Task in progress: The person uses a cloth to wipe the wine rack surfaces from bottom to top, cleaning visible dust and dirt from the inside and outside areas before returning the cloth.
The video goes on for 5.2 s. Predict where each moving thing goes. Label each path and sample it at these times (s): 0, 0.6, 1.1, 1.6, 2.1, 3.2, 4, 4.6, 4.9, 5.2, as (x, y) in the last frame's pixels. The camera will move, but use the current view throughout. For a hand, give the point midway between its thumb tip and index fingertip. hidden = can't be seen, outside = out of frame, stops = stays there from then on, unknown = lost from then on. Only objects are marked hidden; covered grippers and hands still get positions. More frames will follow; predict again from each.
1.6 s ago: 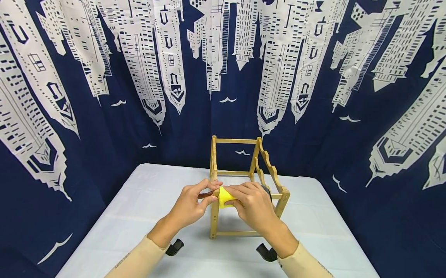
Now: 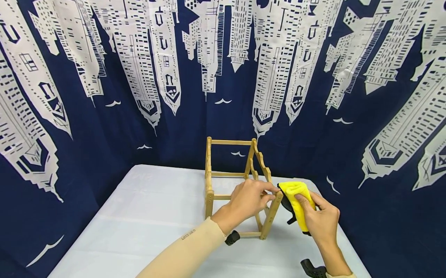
wooden wine rack: (239, 185) (238, 184) (239, 183) (238, 183) (237, 182) (238, 182) (232, 184) (237, 180) (245, 179) (255, 179)
yellow cloth with black trim: (297, 202) (276, 220) (270, 238) (270, 237) (275, 214) (297, 207) (295, 212) (291, 212) stops
left hand: (282, 193) (279, 192) (279, 193) (277, 193) (277, 194) (282, 195) (273, 201) (253, 198) (245, 193) (241, 186)
right hand: (304, 192) (279, 209) (270, 232) (270, 228) (281, 206) (306, 202) (303, 208) (299, 208) stops

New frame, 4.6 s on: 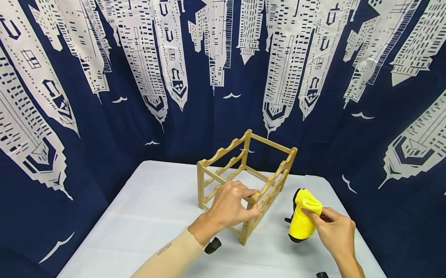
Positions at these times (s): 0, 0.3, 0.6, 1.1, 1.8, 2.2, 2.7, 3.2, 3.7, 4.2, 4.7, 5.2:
wooden wine rack: (246, 181) (255, 179) (265, 179) (274, 177) stops
yellow cloth with black trim: (304, 215) (302, 216) (301, 217) (284, 217) (240, 209) (233, 211) (235, 215) (237, 213) (249, 212) (259, 215) (267, 214) (286, 219)
left hand: (263, 200) (255, 195) (250, 186) (244, 175) (240, 172) stops
right hand: (312, 211) (309, 211) (308, 211) (291, 214) (246, 209) (237, 203) (236, 208) (239, 210) (251, 209) (263, 210) (274, 212) (290, 209)

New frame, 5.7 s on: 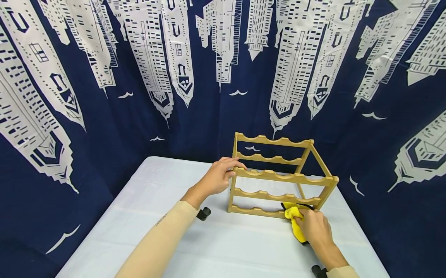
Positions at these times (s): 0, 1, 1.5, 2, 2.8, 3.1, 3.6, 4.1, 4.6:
yellow cloth with black trim: (295, 219) (294, 204) (273, 192) (250, 191) (243, 194) (252, 194) (270, 192) (281, 193) (298, 193)
right hand: (301, 214) (305, 203) (278, 191) (255, 186) (245, 194) (256, 195) (274, 196) (288, 196) (309, 198)

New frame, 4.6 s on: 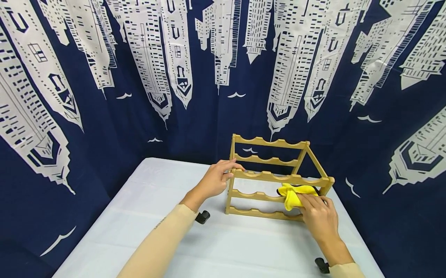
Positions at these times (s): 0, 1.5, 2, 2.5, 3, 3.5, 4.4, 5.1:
yellow cloth with black trim: (295, 195) (284, 154) (253, 166) (243, 172) (242, 173) (251, 174) (268, 172) (297, 174)
right hand: (306, 199) (299, 156) (260, 163) (246, 168) (247, 175) (259, 176) (281, 174) (312, 176)

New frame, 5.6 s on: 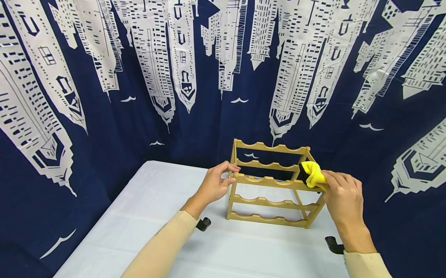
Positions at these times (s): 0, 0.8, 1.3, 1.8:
yellow cloth with black trim: (314, 175) (301, 180) (284, 192) (266, 211)
left hand: (241, 176) (242, 176) (241, 176) (225, 187)
right hand: (331, 177) (315, 184) (286, 202) (271, 216)

